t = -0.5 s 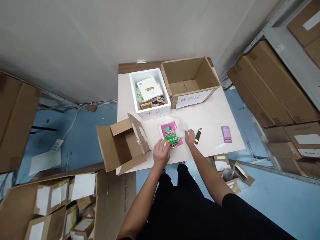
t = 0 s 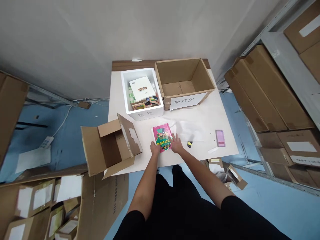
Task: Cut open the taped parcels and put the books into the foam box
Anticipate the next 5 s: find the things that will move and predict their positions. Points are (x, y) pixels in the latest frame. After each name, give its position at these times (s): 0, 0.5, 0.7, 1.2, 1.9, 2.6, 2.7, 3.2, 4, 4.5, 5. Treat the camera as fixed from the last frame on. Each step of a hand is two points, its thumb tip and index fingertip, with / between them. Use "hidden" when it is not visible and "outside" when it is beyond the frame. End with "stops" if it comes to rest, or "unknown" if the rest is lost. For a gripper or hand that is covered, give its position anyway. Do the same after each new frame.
pink book: (162, 137) (167, 135) (170, 127) (179, 110) (173, 109) (180, 110) (182, 109) (163, 105) (147, 96) (140, 88) (140, 88)
left hand: (161, 145)/(157, 141) (163, 144)/(162, 138) (161, 143)/(159, 128) (165, 129)/(153, 108) (187, 145)/(171, 108) (179, 133)/(165, 107) (181, 130)/(170, 109) (181, 134)/(166, 107) (119, 107)/(118, 91) (113, 89)/(104, 78) (153, 119)/(151, 111)
right hand: (173, 146)/(170, 135) (172, 141)/(174, 130) (181, 134)/(181, 123) (202, 135)/(201, 112) (193, 133)/(193, 110) (216, 134)/(212, 113) (216, 133)/(212, 112) (183, 138)/(172, 122) (150, 109)/(152, 90) (150, 86)/(154, 72) (178, 123)/(178, 113)

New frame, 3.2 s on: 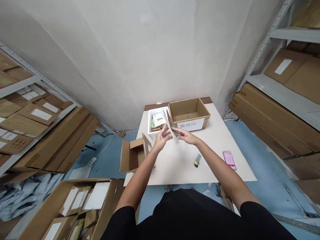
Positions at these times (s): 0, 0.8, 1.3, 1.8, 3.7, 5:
open brown cardboard box: (135, 155) (135, 155) (135, 155) (135, 155) (137, 157) (291, 200)
pink book: (170, 125) (162, 121) (160, 119) stops
translucent wrapping sheet: (189, 153) (189, 153) (189, 153) (189, 153) (142, 159) (290, 209)
left hand: (173, 134)/(167, 122) (145, 126)/(146, 118) (143, 117)/(140, 112) (164, 135)/(164, 130) (138, 177)/(138, 172) (260, 209)/(263, 210)
right hand: (175, 139)/(169, 129) (160, 125)/(162, 116) (162, 114)/(166, 107) (182, 139)/(183, 133) (139, 167)/(140, 165) outside

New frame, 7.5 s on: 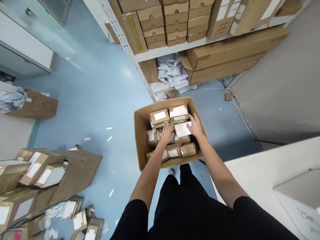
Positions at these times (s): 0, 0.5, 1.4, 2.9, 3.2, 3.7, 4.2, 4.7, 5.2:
small taped parcel with white label: (178, 111) (178, 111) (179, 115) (265, 232) (268, 225) (270, 226) (272, 238) outside outside
left hand: (173, 134)/(173, 125) (174, 122)/(172, 115) (170, 123)/(170, 117) (254, 220)/(259, 209) (272, 227)/(283, 219) (259, 224)/(275, 214) (263, 237)/(278, 227) outside/(281, 232) outside/(282, 235)
right hand: (188, 124)/(189, 115) (186, 119)/(186, 111) (188, 124)/(188, 117) outside outside/(264, 238) outside outside outside outside

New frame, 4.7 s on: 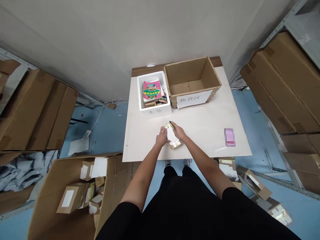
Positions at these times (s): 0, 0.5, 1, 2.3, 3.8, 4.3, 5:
black and yellow utility knife: (173, 126) (171, 130) (171, 133) (185, 129) (189, 143) (190, 144) (190, 127)
small taped parcel with white label: (171, 135) (172, 136) (173, 136) (172, 137) (172, 137) (172, 135) (180, 137)
left hand: (170, 141)/(168, 128) (172, 141)/(169, 128) (172, 142)/(170, 128) (175, 143)/(169, 134) (176, 143)/(172, 134) (176, 141)/(172, 132) (174, 146)/(176, 138)
right hand: (174, 129)/(172, 122) (172, 133)/(169, 126) (172, 137)/(170, 130) (180, 135)/(185, 126) (187, 141)/(187, 138) (189, 142)/(190, 140) (184, 127)/(191, 124)

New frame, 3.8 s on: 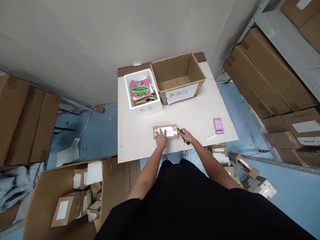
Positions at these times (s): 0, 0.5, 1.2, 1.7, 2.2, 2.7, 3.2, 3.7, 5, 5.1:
black and yellow utility knife: (182, 135) (183, 137) (182, 120) (188, 127) (191, 134) (191, 134) (190, 136) (187, 135) (171, 134) (170, 134)
small taped parcel with white label: (166, 132) (165, 131) (173, 131) (173, 130) (172, 132) (173, 131) (172, 132) (175, 131) (161, 132) (161, 131)
left hand: (171, 137)/(165, 130) (170, 136)/(165, 128) (169, 140)/(170, 133) (173, 141)/(175, 129) (179, 139)/(174, 129) (179, 138)/(173, 129) (178, 138)/(173, 129) (176, 134)/(172, 126) (157, 138)/(158, 136) (157, 137)/(158, 136)
right hand: (180, 134)/(180, 131) (182, 135)/(183, 133) (176, 121)/(183, 118) (180, 132)/(187, 125) (189, 133)/(188, 128) (189, 133)/(188, 128) (188, 135)/(187, 132) (183, 134)/(188, 130) (169, 128)/(170, 131) (168, 128)/(169, 131)

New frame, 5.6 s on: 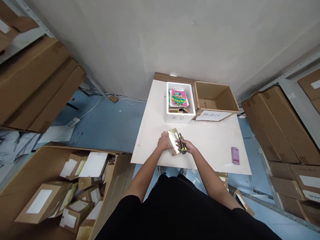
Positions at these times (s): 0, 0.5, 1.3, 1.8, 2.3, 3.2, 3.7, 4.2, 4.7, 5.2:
black and yellow utility knife: (182, 143) (176, 135) (184, 153) (192, 144) (192, 145) (193, 148) (196, 151) (194, 137) (195, 153) (196, 141)
small taped parcel with white label: (174, 141) (175, 141) (175, 141) (179, 140) (175, 138) (177, 140) (177, 140) (182, 141) (185, 142) (181, 142)
left hand: (173, 148)/(168, 133) (173, 149)/(170, 133) (173, 149)/(170, 133) (178, 147)/(170, 134) (180, 149)/(177, 138) (185, 148)/(180, 139) (182, 144)/(179, 138) (177, 145)/(175, 140) (179, 150)/(187, 143) (182, 147)/(184, 143)
right hand: (179, 139)/(179, 141) (173, 135)/(174, 133) (181, 156)/(181, 152) (185, 144)/(191, 141) (190, 140)/(191, 139) (191, 146)/(190, 144) (193, 147)/(195, 146) (187, 135)/(193, 134) (190, 150)/(196, 149) (195, 138)/(196, 139)

